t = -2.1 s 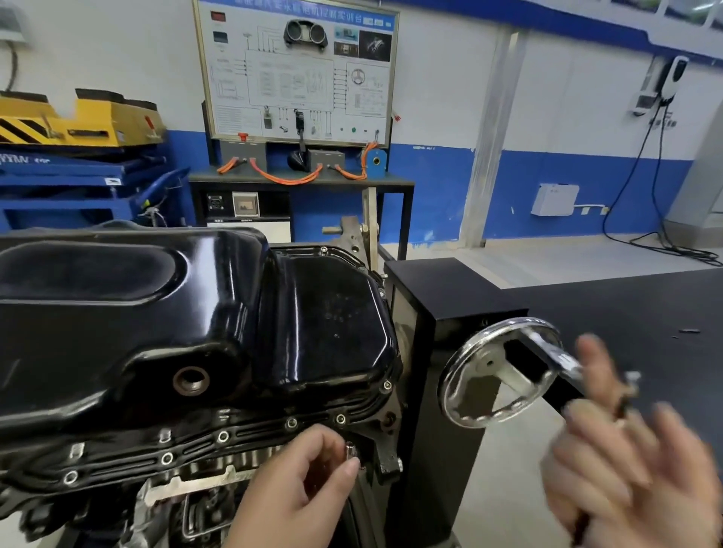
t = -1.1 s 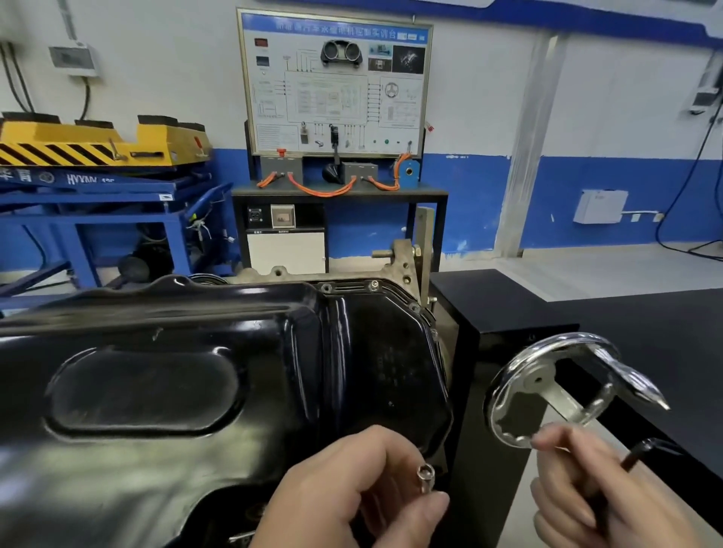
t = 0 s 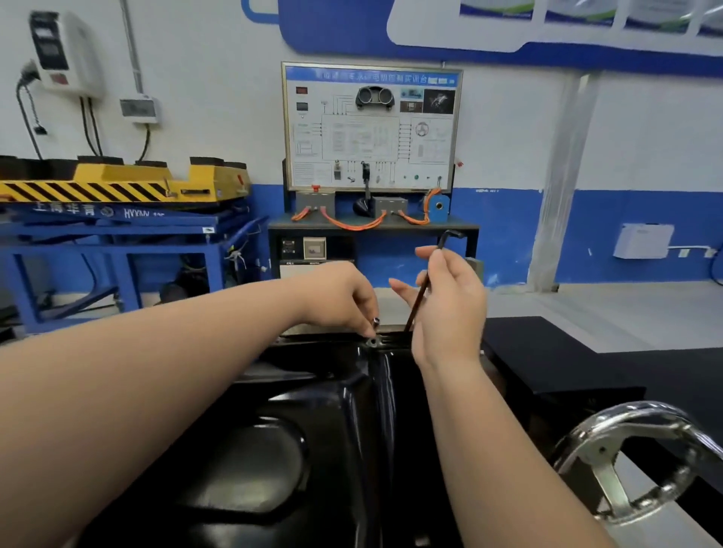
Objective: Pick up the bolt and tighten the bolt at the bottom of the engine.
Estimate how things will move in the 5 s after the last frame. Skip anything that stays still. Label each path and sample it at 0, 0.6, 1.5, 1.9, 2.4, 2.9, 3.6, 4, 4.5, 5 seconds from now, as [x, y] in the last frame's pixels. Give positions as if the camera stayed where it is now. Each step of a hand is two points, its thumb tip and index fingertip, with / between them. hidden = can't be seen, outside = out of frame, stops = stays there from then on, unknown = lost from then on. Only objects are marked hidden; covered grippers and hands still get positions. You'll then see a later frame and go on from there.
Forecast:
black L-shaped hex key: [427, 280] [424, 293] [409, 302] [404, 303] [402, 300] [395, 301] [400, 298] [398, 299] stops
left hand: [377, 334]/[375, 323] [379, 340]/[381, 328] [380, 345]/[378, 335] [380, 344]/[381, 337] [384, 337]/[393, 332] [385, 334]/[391, 329] [386, 332]/[384, 327] [383, 344]/[383, 336] [383, 340]/[375, 334] [381, 338]/[370, 334]
right hand: [434, 253]/[412, 252] [445, 272]/[429, 278] [427, 280]/[414, 289] [419, 283]/[406, 293] [418, 282]/[405, 289] [407, 283]/[391, 289] [399, 299]/[383, 296] [394, 299]/[380, 298] [387, 303]/[377, 299] [382, 306]/[377, 295]

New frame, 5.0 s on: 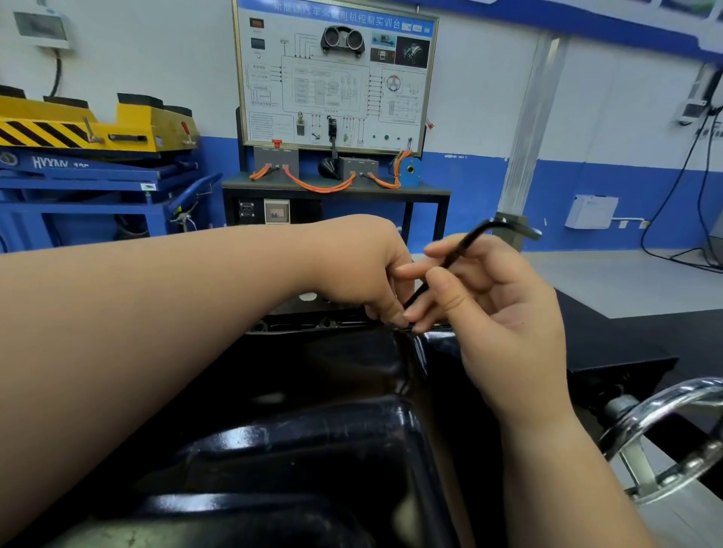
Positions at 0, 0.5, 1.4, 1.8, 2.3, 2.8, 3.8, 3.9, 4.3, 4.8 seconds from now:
black L-shaped hex key: [450, 259] [456, 265] [457, 271] [451, 271] [468, 266] [462, 262] [457, 253] [460, 259] [456, 259] [458, 267]
left hand: [404, 315]/[397, 310] [421, 320]/[404, 316] [413, 310]/[394, 312] [422, 316]/[401, 310] [421, 313]/[405, 304] [425, 311]/[409, 300] [428, 309]/[408, 298] [433, 312]/[412, 299] [425, 303]/[406, 293] [429, 309]/[416, 301]
right hand: [428, 270]/[423, 254] [405, 284]/[427, 286] [419, 283]/[406, 266] [413, 284]/[421, 281] [438, 267]/[419, 250] [451, 260]/[438, 225] [429, 271]/[417, 258] [419, 273]/[426, 271] [435, 268]/[414, 247] [421, 269]/[425, 270]

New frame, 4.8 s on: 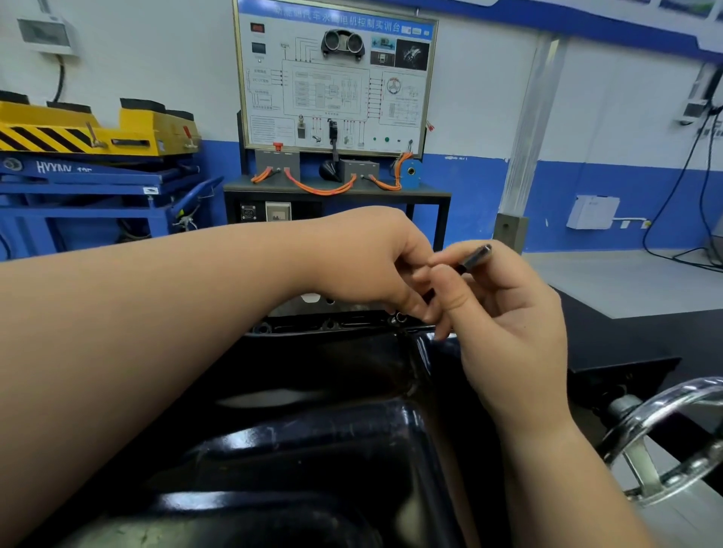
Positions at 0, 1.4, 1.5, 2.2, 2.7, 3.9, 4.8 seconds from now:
right hand: [423, 271]/[428, 272] [446, 264]/[427, 244] [445, 265]/[422, 247] [437, 268]/[426, 258] [452, 267]/[432, 240] [444, 265]/[421, 249] [430, 266]/[444, 266]

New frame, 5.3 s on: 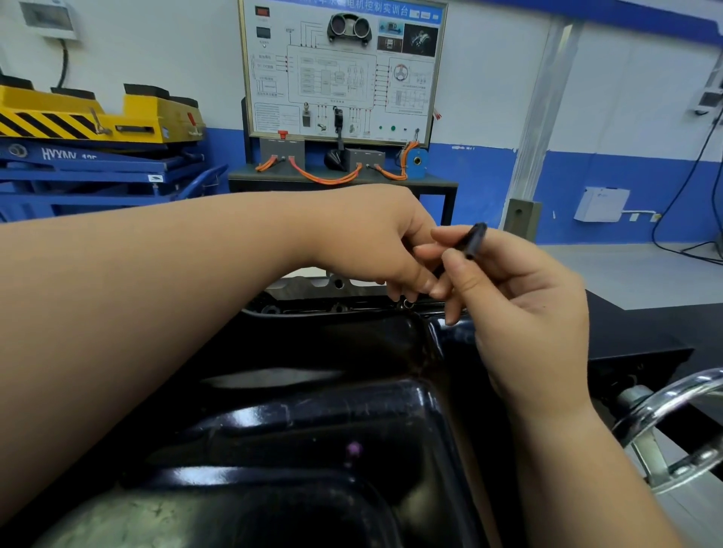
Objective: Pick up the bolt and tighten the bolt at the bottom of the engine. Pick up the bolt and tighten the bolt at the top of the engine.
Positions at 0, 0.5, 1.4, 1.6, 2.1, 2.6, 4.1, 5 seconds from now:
black L-shaped hex key: [463, 249] [470, 245] [462, 247] [469, 260] [461, 249] [469, 249] [455, 264] outside
left hand: [443, 287]/[433, 287] [440, 285]/[429, 286] [445, 290]/[424, 290] [442, 292]/[432, 295] [440, 294]/[418, 286] [438, 296]/[425, 288] [434, 309]/[435, 301] outside
right hand: [441, 255]/[430, 234] [449, 251]/[431, 241] [427, 262]/[435, 258] [421, 262]/[453, 272] [427, 265]/[432, 261] [444, 244]/[447, 230] [439, 261]/[467, 228] outside

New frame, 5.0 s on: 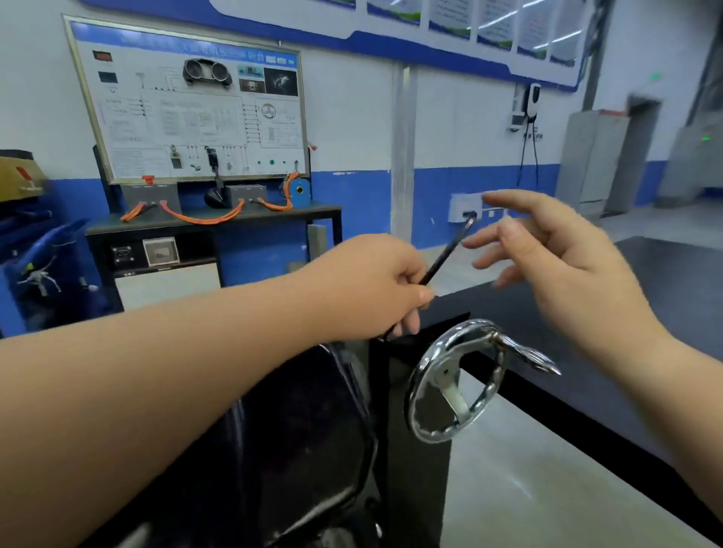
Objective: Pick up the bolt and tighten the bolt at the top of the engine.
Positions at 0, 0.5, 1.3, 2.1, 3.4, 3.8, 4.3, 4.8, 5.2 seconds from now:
black L-shaped hex key: [438, 263] [660, 364] [646, 385] [629, 374] [136, 154] [169, 233] [140, 202] [176, 233] [176, 238]
silver socket-head bolt: hidden outside hidden hidden hidden hidden hidden [141, 293] [134, 288]
left hand: [429, 284]/[413, 307] [649, 385]/[649, 400] [638, 401]/[640, 415] [624, 392]/[634, 404] [117, 176]/[147, 168] [163, 231]/[177, 213] [147, 247]/[150, 254] [143, 288]/[144, 285] [130, 286]/[139, 300]
right hand: [497, 218]/[478, 195] outside [688, 357]/[697, 355] [671, 340]/[673, 358] [118, 157]/[105, 184] [177, 200]/[144, 211] [140, 207]/[113, 234] [177, 218]/[150, 238] [188, 215]/[159, 235]

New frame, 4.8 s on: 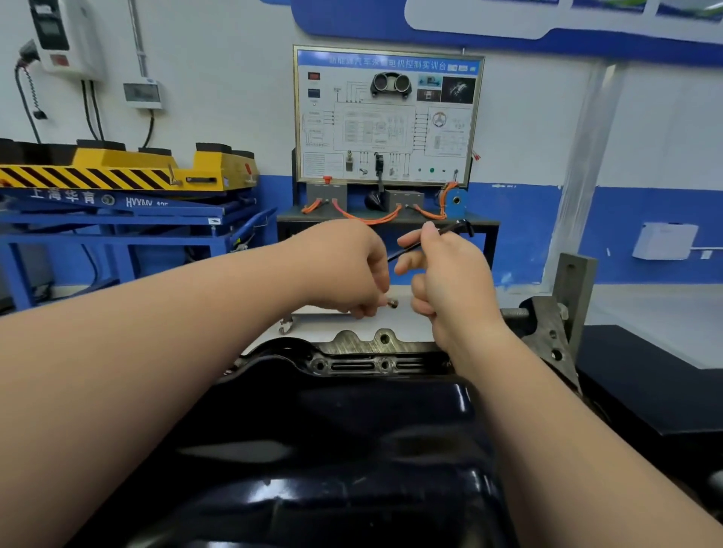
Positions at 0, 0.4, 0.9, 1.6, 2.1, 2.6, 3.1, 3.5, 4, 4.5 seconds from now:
black L-shaped hex key: [424, 243] [423, 248] [454, 249] [433, 257] [434, 234] [433, 230] [421, 247] [429, 276] [437, 293] [431, 288]
silver socket-head bolt: [391, 303] [385, 296] [376, 332] [388, 349] [380, 306] [391, 349] [391, 356] [389, 357] [391, 362] [387, 363]
left hand: [386, 296]/[388, 293] [373, 291]/[380, 308] [383, 359]/[377, 346] [394, 370]/[399, 359] [388, 327]/[391, 319] [394, 365]/[401, 355] [392, 370]/[399, 360] [393, 367]/[400, 360] [396, 368]/[408, 364] [398, 352]/[401, 350]
right hand: [426, 226]/[400, 245] [438, 224]/[411, 243] [481, 210]/[466, 232] [443, 212]/[432, 244] [452, 193]/[444, 213] [450, 191]/[443, 211] [419, 196]/[417, 230] [426, 243]/[414, 276] [424, 279]/[417, 302] [420, 276]/[412, 299]

